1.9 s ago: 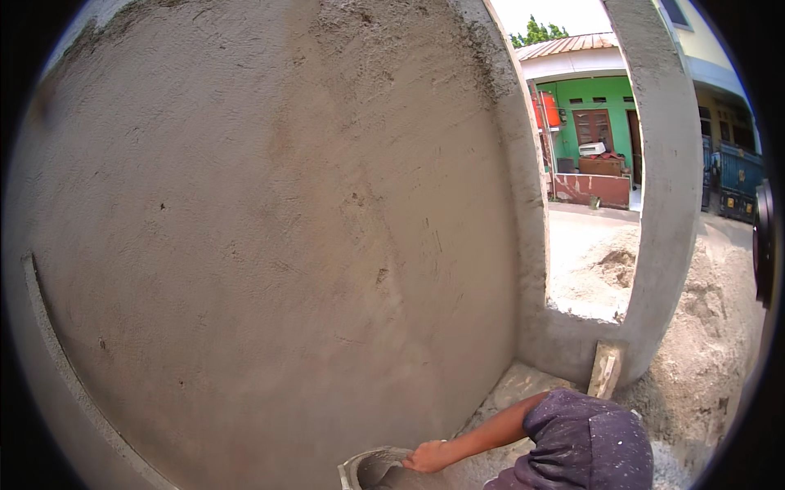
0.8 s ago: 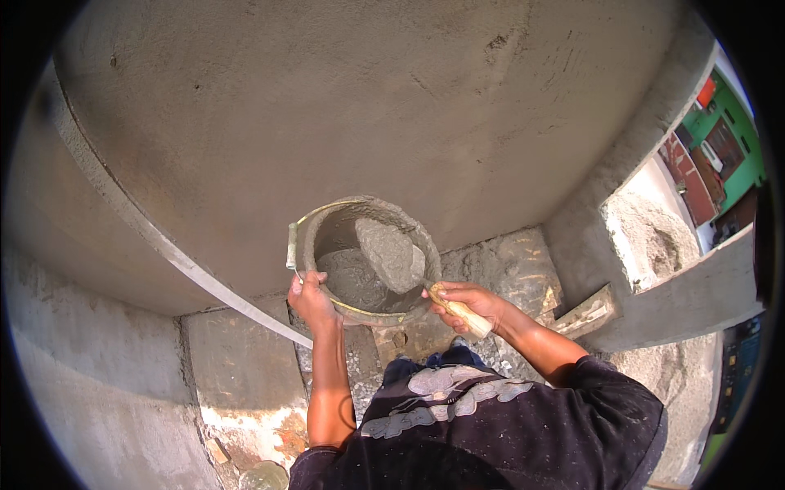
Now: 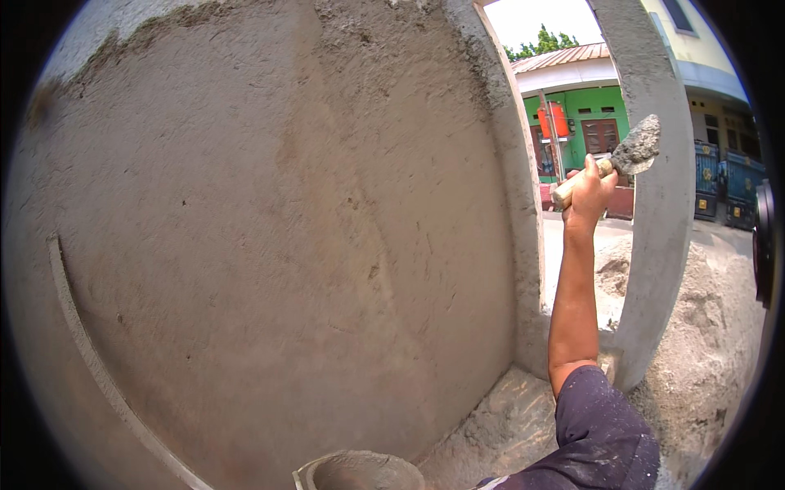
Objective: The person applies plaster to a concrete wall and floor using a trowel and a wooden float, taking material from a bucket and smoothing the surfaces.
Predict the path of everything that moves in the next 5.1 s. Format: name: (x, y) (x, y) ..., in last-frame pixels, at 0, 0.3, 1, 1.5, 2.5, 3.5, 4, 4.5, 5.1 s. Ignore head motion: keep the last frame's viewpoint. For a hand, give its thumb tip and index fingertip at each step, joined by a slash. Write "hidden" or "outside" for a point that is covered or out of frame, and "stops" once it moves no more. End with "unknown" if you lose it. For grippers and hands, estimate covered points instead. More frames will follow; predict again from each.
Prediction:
mortar bucket with wire handle: (359, 473) (345, 462) (358, 468) (370, 473) (377, 482) (350, 479) hidden hidden (365, 470)
wooden-handled steel trowel: (611, 163) (701, 111) (375, 46) (393, 443) outside (552, 207) (690, 104) (403, 16) (386, 445)
left hand: outside outside outside outside (353, 473)/(355, 474) outside outside outside/(334, 487) outside
right hand: (591, 155)/(593, 162) (671, 90)/(687, 108) (389, 66)/(387, 51) (420, 451)/(409, 444) outside (552, 211)/(546, 212) (661, 86)/(677, 102) (406, 41)/(407, 25) (410, 439)/(396, 438)

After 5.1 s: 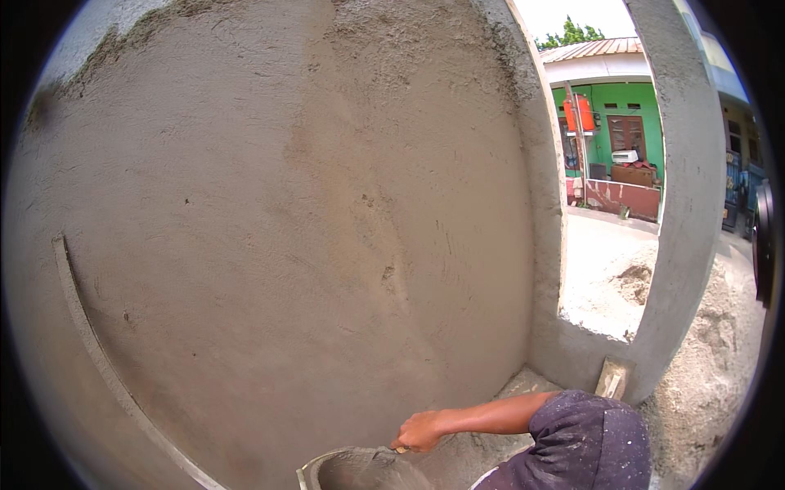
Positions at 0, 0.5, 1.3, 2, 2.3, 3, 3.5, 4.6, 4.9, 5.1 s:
mortar bucket with wire handle: (364, 473) (364, 473) (393, 469) (340, 485) outside outside outside outside outside outside
wooden-handled steel trowel: (388, 451) (362, 465) outside (530, 279) (687, 190) (411, 137) (350, 473) (366, 484) (370, 481) outside
left hand: outside (325, 489)/(332, 489) (358, 473)/(358, 473) outside outside outside outside outside (299, 488)/outside (301, 486)/(303, 488)
right hand: (412, 447)/(398, 445) (397, 470)/(380, 464) outside (534, 290)/(526, 289) (660, 173)/(680, 190) (430, 176)/(421, 150) (384, 472)/(371, 468) (390, 478)/(367, 477) (384, 483)/(375, 474) outside

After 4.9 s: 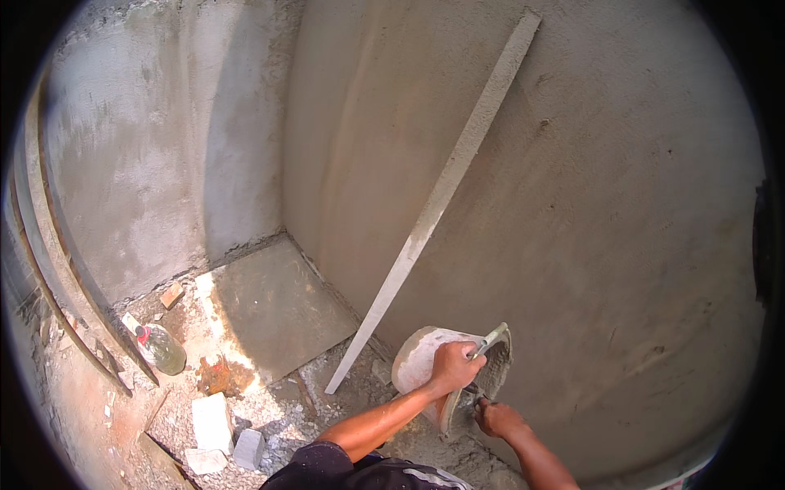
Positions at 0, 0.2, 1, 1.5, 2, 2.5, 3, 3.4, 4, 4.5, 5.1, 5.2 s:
mortar bucket with wire handle: (456, 377) (456, 383) (486, 369) (460, 370) (456, 361) (458, 360) (459, 358) (455, 373) (494, 384) (484, 393) (493, 367) (492, 370)
wooden-handled steel trowel: (476, 402) (469, 419) (485, 408) (694, 435) hidden hidden (640, 324) (466, 378) (485, 383) (448, 427) (572, 412) (634, 417)
left hand: (483, 356)/(471, 358) (489, 359)/(481, 359) (457, 328)/(451, 334) (429, 329)/(433, 329) (407, 333)/(409, 335) (392, 338)/(393, 340) (407, 350)/(408, 351) (437, 353)/(433, 357) (485, 345)/(478, 349) (498, 368)/(488, 372) (477, 313)/(479, 318) (475, 315)/(478, 319)
right hand: (479, 416)/(482, 403) (468, 426)/(470, 422) (494, 432)/(478, 422) (687, 447)/(689, 436) unknown

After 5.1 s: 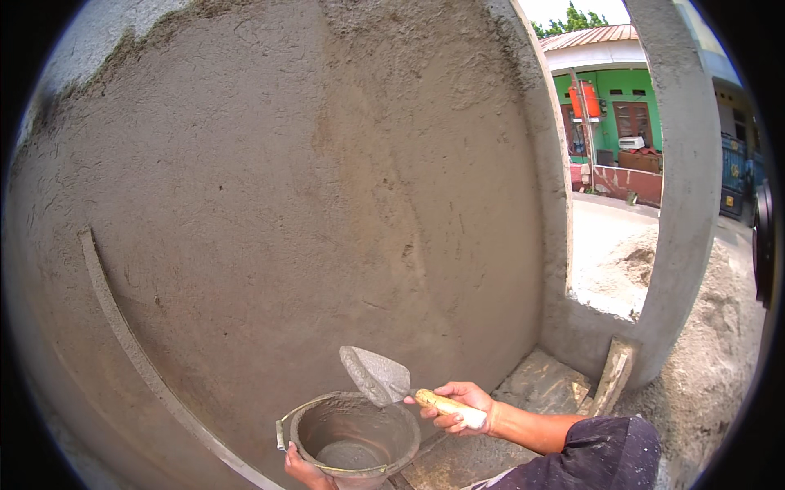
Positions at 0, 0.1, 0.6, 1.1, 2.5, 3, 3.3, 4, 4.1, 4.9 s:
mortar bucket with wire handle: (353, 439) (356, 440) (351, 449) (335, 424) (334, 467) (339, 450) (338, 442) (353, 434) stops
wooden-handled steel trowel: (408, 393) (441, 327) (656, 80) (583, 9) (335, 448) (371, 455) (376, 453) (383, 435) (369, 416) (407, 436)
left hand: (292, 443)/(301, 439) (293, 445)/(301, 440) (295, 462)/(297, 455) (300, 465)/(309, 467) (263, 488)/(275, 486) (278, 463)/(290, 469) (279, 457)/(291, 463) (299, 455)/(308, 460) (305, 450)/(314, 456) (310, 449)/(319, 459)
right hand: (441, 392)/(411, 401) (469, 334)/(439, 338) (624, 68)/(638, 74) outside/(554, 3) (383, 457)/(357, 449) (404, 449)/(377, 446) (406, 444)/(378, 441) (423, 429)/(393, 427) (417, 426)/(389, 419) (434, 428)/(408, 422)

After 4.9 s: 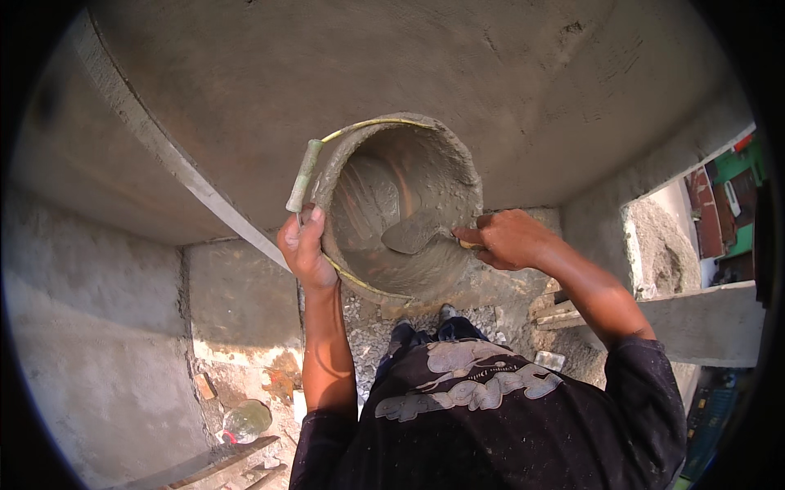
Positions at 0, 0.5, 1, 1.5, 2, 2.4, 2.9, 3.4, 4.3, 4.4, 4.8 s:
mortar bucket with wire handle: (395, 208) (377, 195) (371, 202) (374, 209) (381, 208) (386, 208) (386, 203) (396, 220) (404, 203) (401, 206) (366, 213)
wooden-handled steel trowel: (440, 230) (393, 180) (405, 227) (402, 220) (408, 274) (404, 201) (412, 188) (392, 261) (520, 229) (581, 220) hidden
left hand: (315, 209)/(321, 228) (296, 213)/(306, 220) (297, 208)/(306, 218) (300, 205)/(298, 224) (301, 225)/(307, 225) (314, 210)/(314, 224) (348, 182)/(335, 203) (390, 168)/(382, 185) (332, 176)/(341, 172) (325, 176)/(337, 171) (276, 202)/(287, 192)
right hand: (477, 241)/(451, 212) (435, 229)/(417, 194) (445, 245)/(423, 224) (429, 243)/(425, 218) (434, 295)/(424, 282) (433, 237)/(429, 212) (430, 215)/(431, 207) (403, 262)/(411, 277) (536, 236)/(519, 237) (589, 230)/(575, 228) unknown

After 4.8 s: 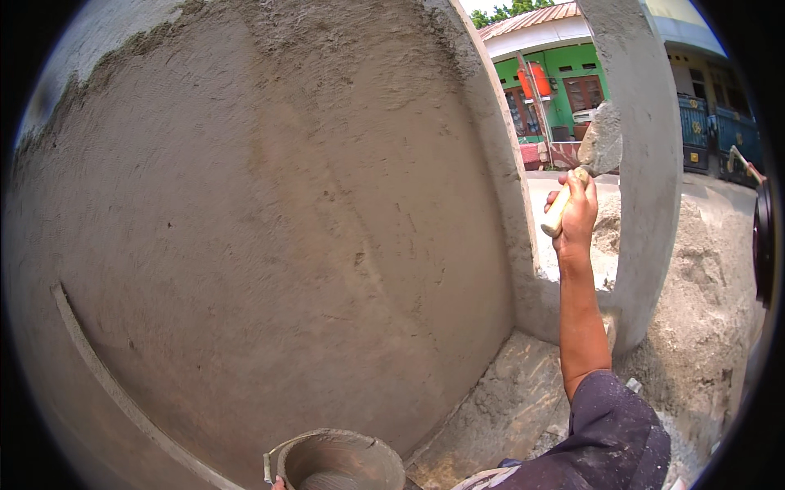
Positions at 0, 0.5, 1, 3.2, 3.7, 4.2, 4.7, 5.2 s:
mortar bucket with wire handle: (340, 463) outside outside (347, 463) (348, 446) (343, 460) (311, 482) outside
wooden-handled steel trowel: (584, 171) (607, 61) (426, 356) (385, 483) (378, 469) (491, 233) (645, 121) (326, 233)
left hand: (278, 479)/(284, 473) outside outside (312, 438)/(315, 445) (294, 442)/(294, 455) (291, 474)/(295, 472) outside outside
right hand: (572, 173)/(571, 175) (551, 49)/(587, 54) (444, 379)/(432, 360) (396, 479)/(394, 488) (398, 458)/(387, 474) (508, 238)/(490, 240) (601, 97)/(628, 113) (339, 265)/(342, 239)

